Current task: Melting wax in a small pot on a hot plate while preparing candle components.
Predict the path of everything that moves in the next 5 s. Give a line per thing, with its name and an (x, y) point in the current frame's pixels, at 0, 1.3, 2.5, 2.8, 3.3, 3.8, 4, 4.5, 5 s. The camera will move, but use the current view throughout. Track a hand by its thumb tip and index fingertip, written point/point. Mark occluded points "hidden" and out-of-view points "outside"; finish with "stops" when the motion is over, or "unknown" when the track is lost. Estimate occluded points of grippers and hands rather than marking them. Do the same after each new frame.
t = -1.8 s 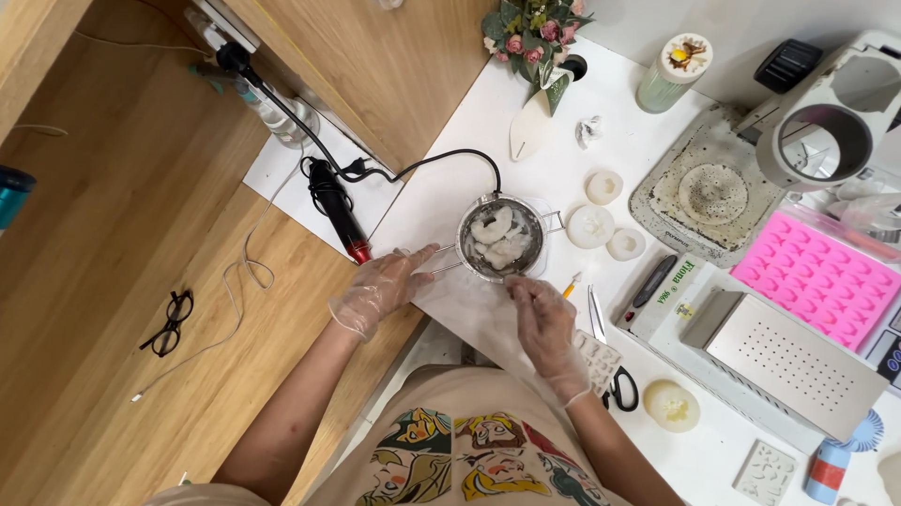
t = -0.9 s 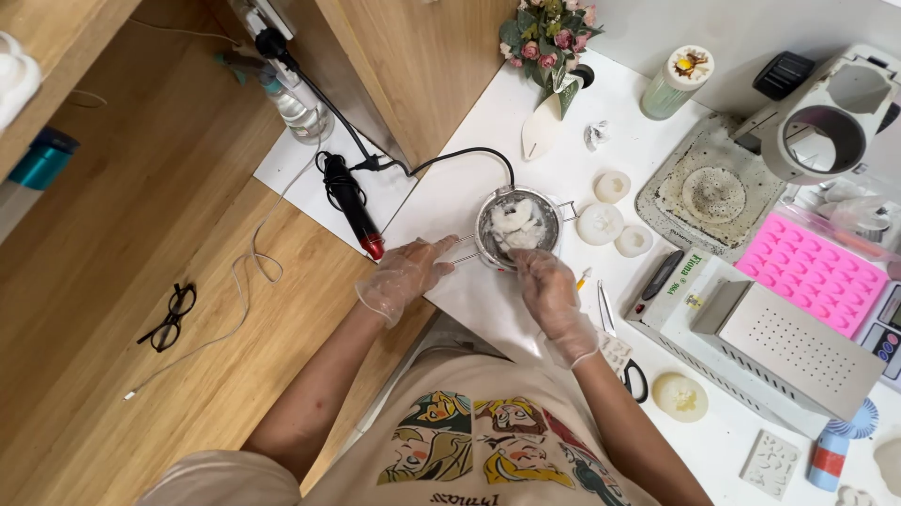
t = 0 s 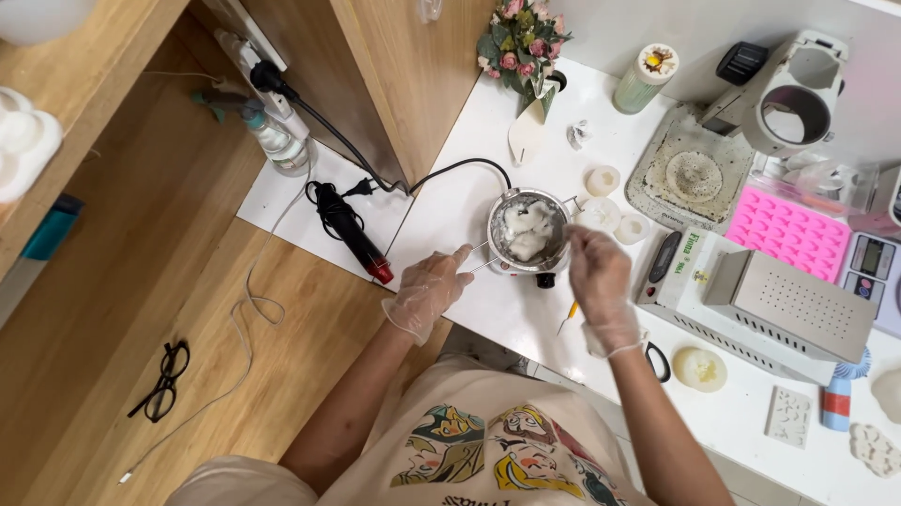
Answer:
small metal spoon: (560, 245) (558, 211) (529, 194) (504, 212) (524, 218) (553, 229) (534, 251) (540, 237) (561, 238)
right hand: (566, 238)/(560, 237) (581, 194)/(577, 203) (534, 178)/(535, 176) (509, 201)/(506, 198) (531, 211)/(526, 212) (574, 225)/(571, 229) (560, 253)/(553, 255) (555, 235)/(551, 232) (583, 230)/(577, 237)

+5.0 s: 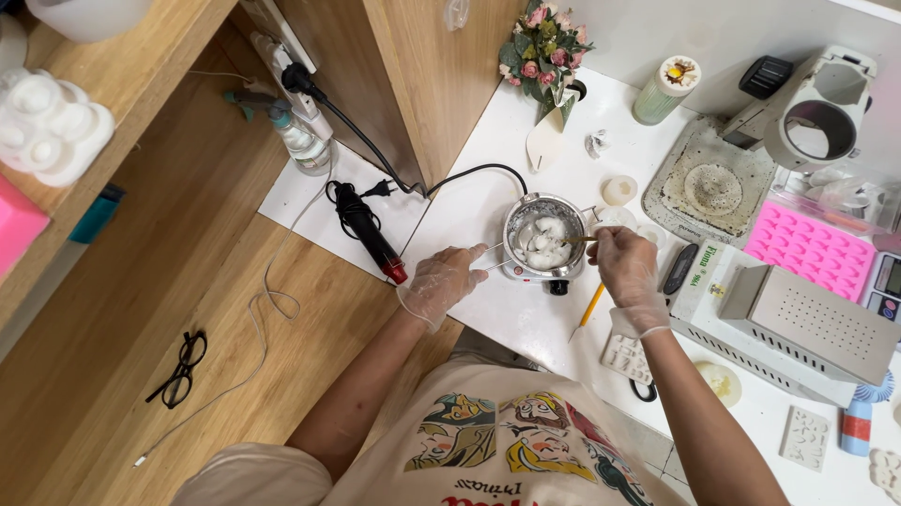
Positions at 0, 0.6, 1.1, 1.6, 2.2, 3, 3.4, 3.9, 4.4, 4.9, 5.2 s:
small metal spoon: (579, 239) (573, 235) (589, 225) (578, 224) (560, 230) (549, 232) (531, 236) (538, 242) (529, 227) (569, 225) (541, 227)
right hand: (601, 232)/(595, 238) (604, 220)/(605, 236) (604, 230)/(594, 226) (610, 209)/(600, 217) (575, 236)/(575, 235) (567, 239)/(564, 233) (547, 247)/(543, 238) (551, 248)/(548, 244) (542, 236)/(533, 231) (568, 229)/(561, 226) (555, 231)/(553, 228)

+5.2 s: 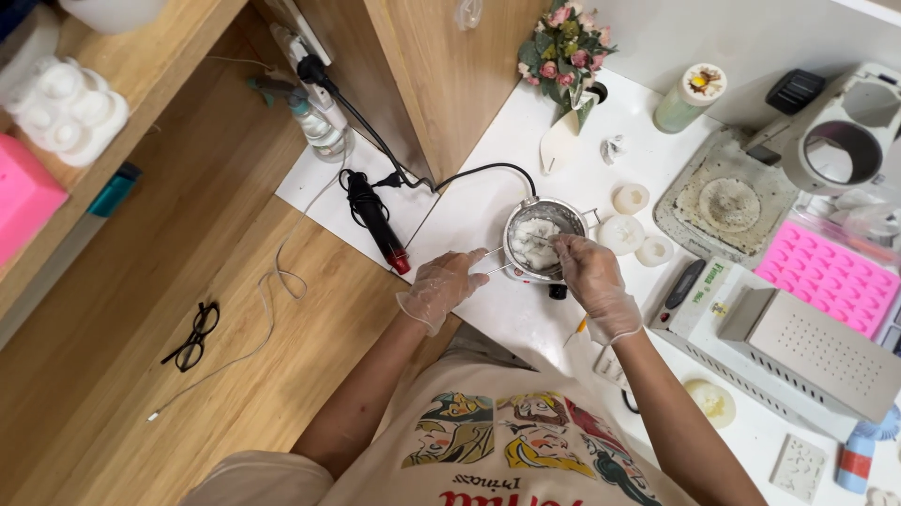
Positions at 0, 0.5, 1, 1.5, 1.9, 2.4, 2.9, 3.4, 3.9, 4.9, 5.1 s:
right hand: (557, 244)/(556, 240) (563, 236)/(559, 232) (553, 242)/(551, 240) (559, 241)/(556, 243) (568, 227)/(565, 225) (566, 232)/(566, 238) (558, 235)/(560, 237) (556, 236)/(560, 243) (562, 230)/(562, 229) (553, 232)/(552, 235) (554, 236)/(551, 234)

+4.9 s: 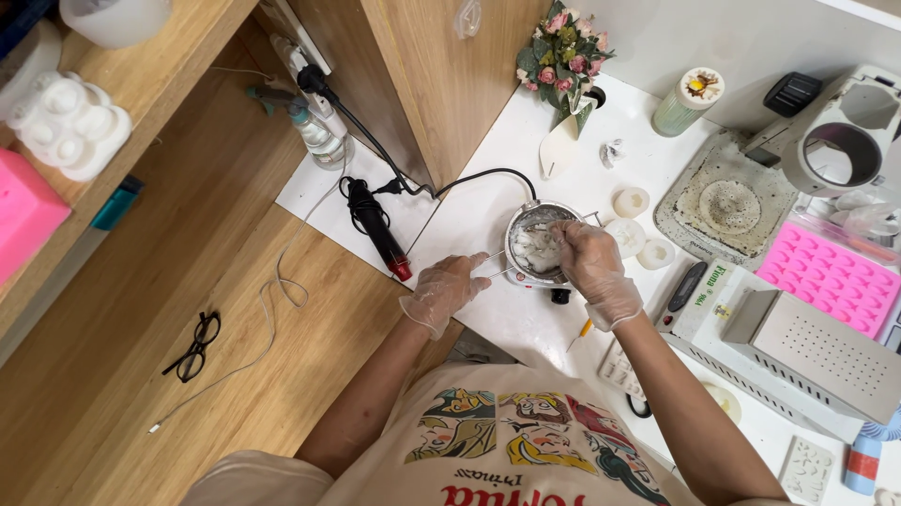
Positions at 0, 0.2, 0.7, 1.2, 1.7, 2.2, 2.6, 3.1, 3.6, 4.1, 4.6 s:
small metal spoon: (543, 229) (539, 229) (541, 232) (551, 230) (554, 226) (552, 231) (546, 230) (553, 227) (562, 228) (553, 228) (553, 220)
right hand: (558, 233)/(557, 237) (558, 237)/(556, 235) (555, 239)/(559, 240) (562, 234)/(563, 237) (564, 228)/(563, 232) (566, 230)/(567, 233) (561, 233)/(564, 240) (563, 231)/(560, 228) (574, 224)/(572, 225) (568, 228)/(566, 226) (564, 219)/(562, 220)

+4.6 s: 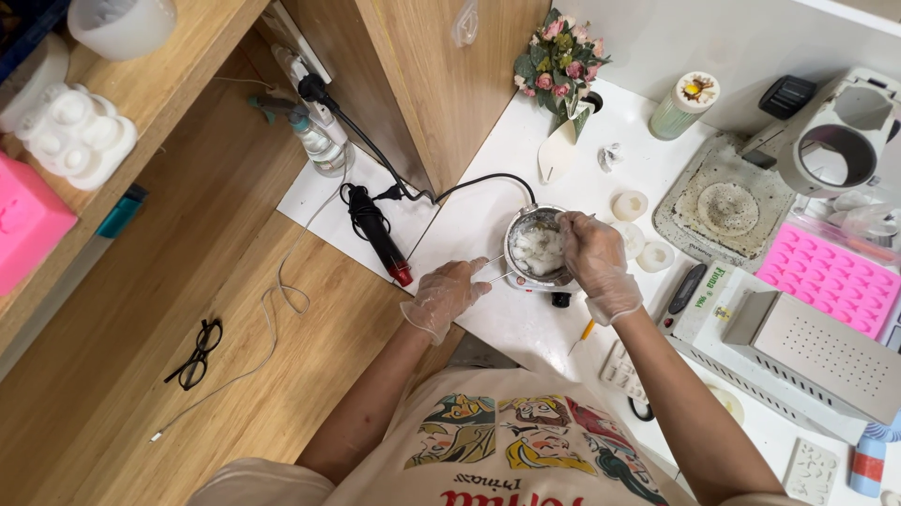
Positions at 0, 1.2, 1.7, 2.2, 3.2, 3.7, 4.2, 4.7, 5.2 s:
small metal spoon: (553, 224) (552, 257) (553, 267) (565, 272) (569, 278) (566, 274) (573, 276) (556, 284) (590, 254)
right hand: (564, 222)/(563, 223) (569, 251)/(570, 252) (567, 271)/(567, 269) (588, 273)/(581, 268) (586, 278)/(581, 272) (582, 276)/(579, 270) (595, 268)/(587, 279) (573, 287)/(569, 285) (618, 258)/(605, 255)

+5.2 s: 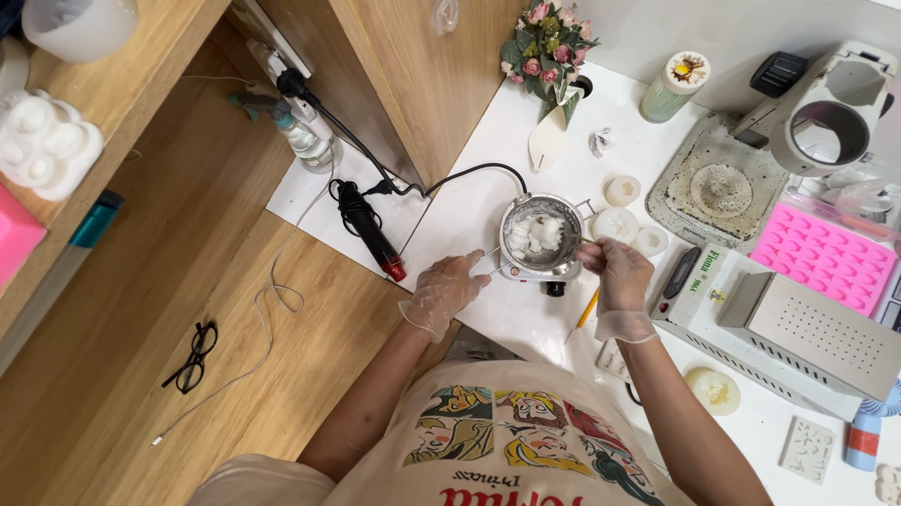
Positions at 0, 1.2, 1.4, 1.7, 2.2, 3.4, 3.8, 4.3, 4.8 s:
small metal spoon: (581, 240) (578, 250) (577, 235) (579, 228) (573, 235) (568, 227) (545, 241) (581, 247) (582, 223)
right hand: (609, 243)/(596, 241) (598, 238)/(589, 238) (599, 248)/(594, 241) (624, 239)/(609, 235) (614, 242)/(601, 241) (591, 229)/(583, 230) (569, 237)/(566, 238) (606, 252)/(598, 252) (592, 242)/(593, 233)

